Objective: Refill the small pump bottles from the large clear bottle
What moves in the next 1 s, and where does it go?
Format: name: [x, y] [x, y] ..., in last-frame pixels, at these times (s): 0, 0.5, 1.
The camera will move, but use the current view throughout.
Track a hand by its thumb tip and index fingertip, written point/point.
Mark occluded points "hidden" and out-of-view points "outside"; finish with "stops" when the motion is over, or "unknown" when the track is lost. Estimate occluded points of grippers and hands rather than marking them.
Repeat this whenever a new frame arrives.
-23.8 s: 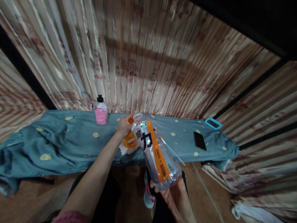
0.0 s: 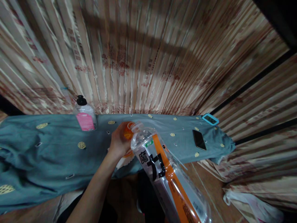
right hand: [174, 186]/[166, 168] [176, 197]/[168, 176] outside/[170, 203]

